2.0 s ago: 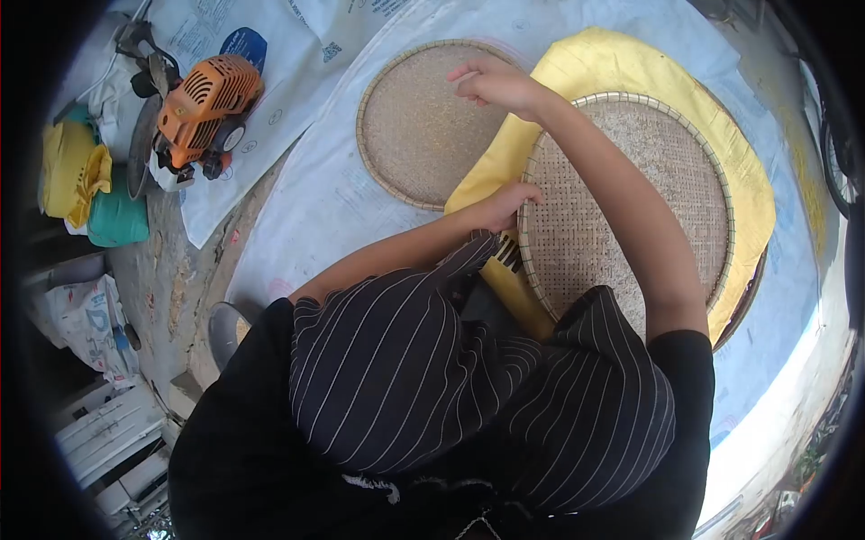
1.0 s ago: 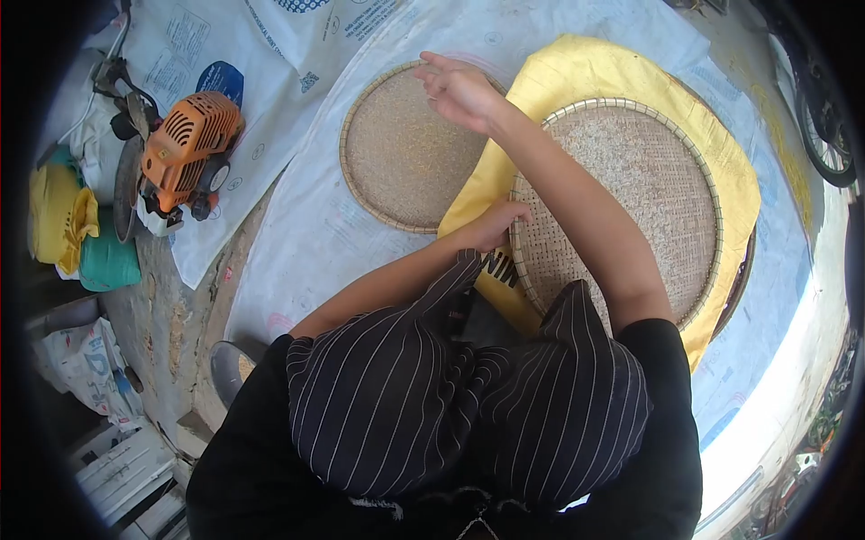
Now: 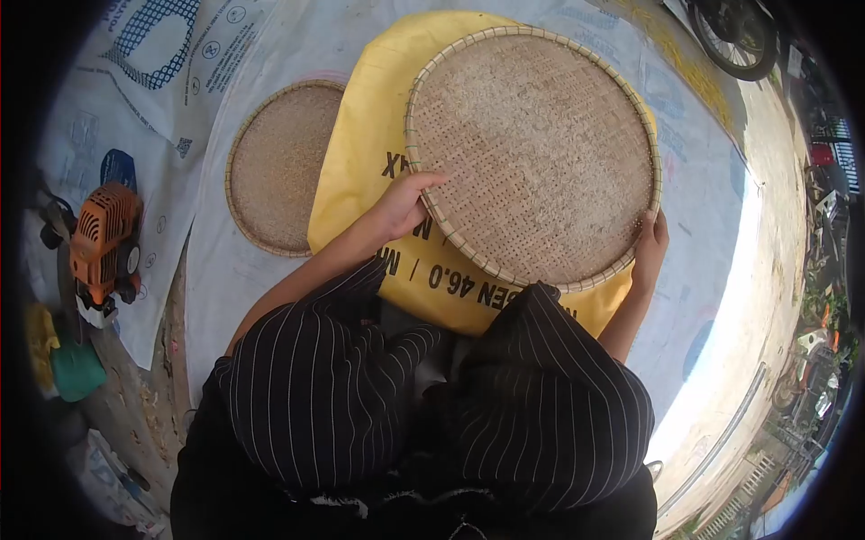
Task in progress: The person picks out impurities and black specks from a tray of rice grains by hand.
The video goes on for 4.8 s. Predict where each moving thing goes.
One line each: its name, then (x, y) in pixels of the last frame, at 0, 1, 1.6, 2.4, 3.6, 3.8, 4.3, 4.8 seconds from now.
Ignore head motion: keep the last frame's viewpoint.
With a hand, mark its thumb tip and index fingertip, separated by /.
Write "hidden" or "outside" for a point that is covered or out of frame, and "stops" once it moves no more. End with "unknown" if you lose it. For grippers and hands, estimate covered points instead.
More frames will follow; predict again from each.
large round woven bamboo sieve tray with rice: (532, 157) (517, 170) (486, 175) (478, 175) (475, 184) stops
left hand: (441, 168)/(453, 158) (421, 205)/(426, 196) (404, 221)/(409, 200) stops
right hand: (648, 206)/(649, 197) (630, 195)/(636, 184) (503, 217)/(507, 213) (525, 206)/(521, 199) (450, 220)/(461, 213) (450, 220)/(460, 213) (448, 221)/(452, 217) (491, 208)/(492, 192)

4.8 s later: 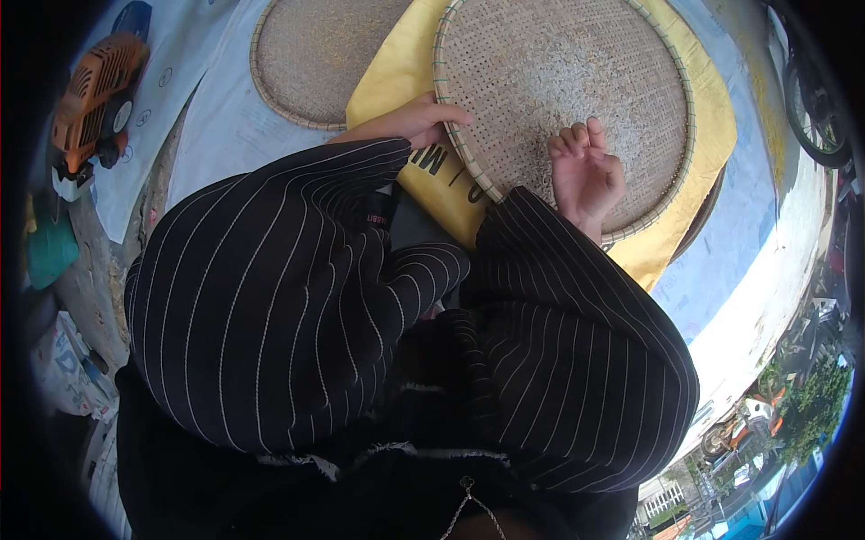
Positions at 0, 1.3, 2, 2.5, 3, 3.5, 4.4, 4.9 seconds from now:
right hand: (590, 142)/(598, 125) (506, 138)/(519, 137) (592, 149)/(584, 153) (606, 140)/(597, 154) (522, 133)/(531, 132) (550, 135)/(547, 138) (509, 135)/(518, 133) (545, 142)/(539, 140)

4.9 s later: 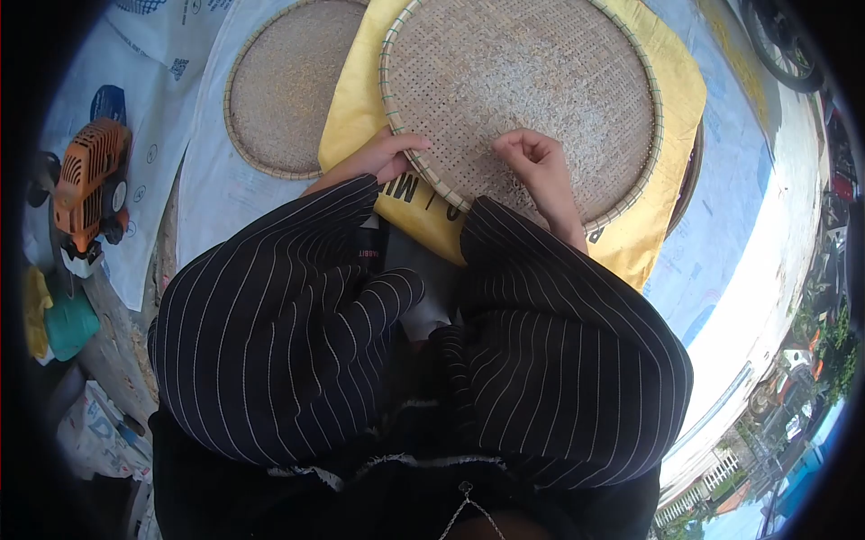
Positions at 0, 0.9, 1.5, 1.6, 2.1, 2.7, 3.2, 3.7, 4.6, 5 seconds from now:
right hand: (499, 148)/(494, 147) (547, 132)/(535, 131) (501, 150)/(497, 145) (501, 149)/(497, 143) (512, 149)/(509, 142) (505, 142)/(503, 140) (523, 129)/(519, 135) (516, 132)/(517, 133) (497, 140)/(504, 137) (571, 134)/(555, 137)

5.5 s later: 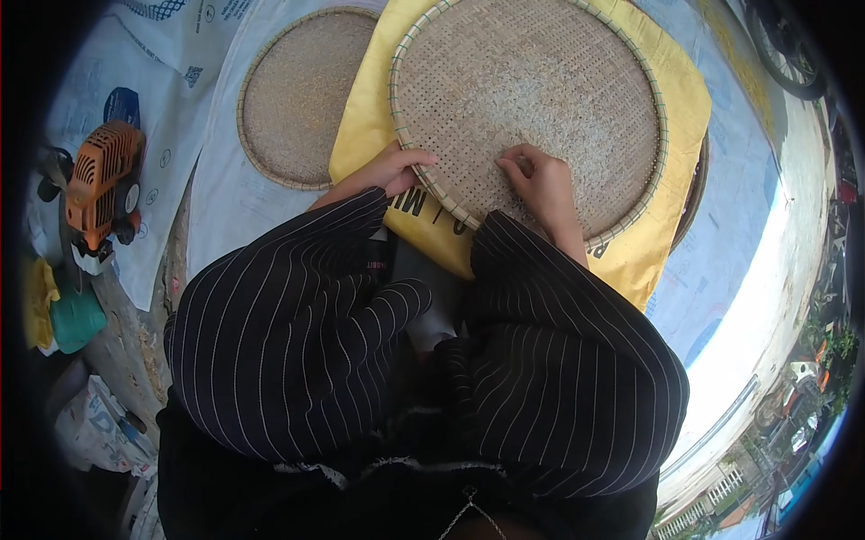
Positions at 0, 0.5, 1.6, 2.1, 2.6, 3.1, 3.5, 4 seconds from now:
right hand: (502, 163)/(511, 157) (555, 156)/(546, 159) (579, 144)/(568, 144) (497, 130)/(505, 129) (507, 128)/(504, 132) (532, 105)/(524, 120) (491, 125)/(491, 120) (558, 108)/(547, 118)

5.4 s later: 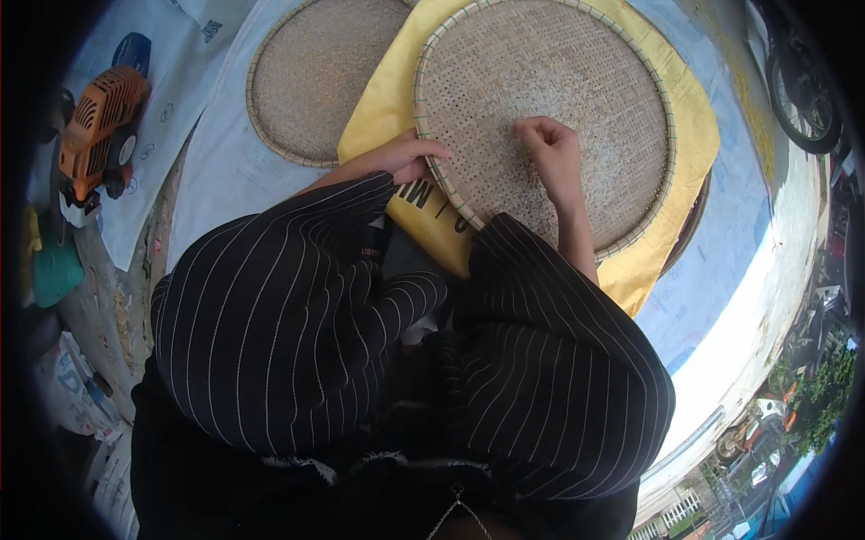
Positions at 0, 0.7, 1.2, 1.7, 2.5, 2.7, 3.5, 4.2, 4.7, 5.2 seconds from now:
right hand: (524, 125)/(518, 132) (567, 131)/(556, 133) (513, 127)/(517, 124) (521, 123)/(524, 121) (571, 122)/(557, 121) (547, 113)/(529, 115) (536, 111)/(527, 114) (482, 115)/(487, 108) (446, 48)/(454, 51) outside

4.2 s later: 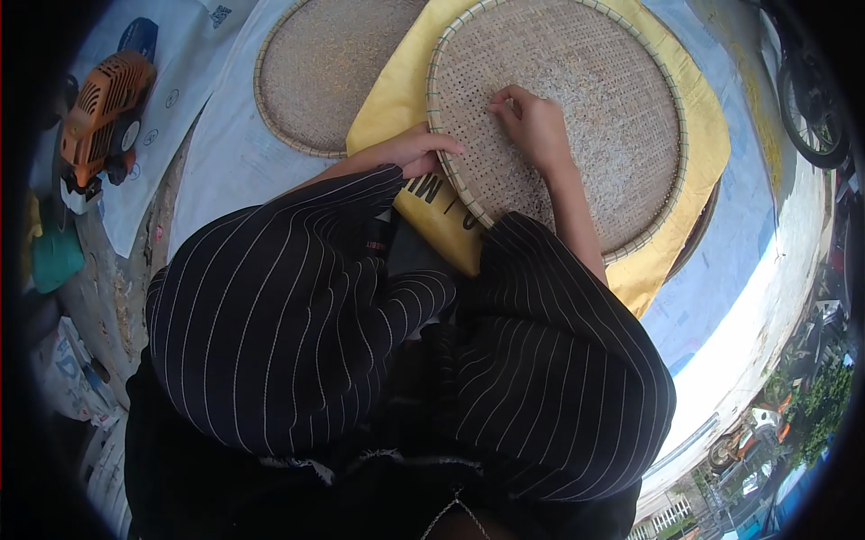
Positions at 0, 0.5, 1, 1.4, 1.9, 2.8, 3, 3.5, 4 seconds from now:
right hand: (497, 111)/(501, 105) (464, 41)/(472, 45) outside (498, 76)/(506, 70) (491, 120)/(499, 119) (565, 88)/(549, 89) (510, 84)/(515, 95) (508, 88)/(508, 98) (490, 90)/(494, 92)

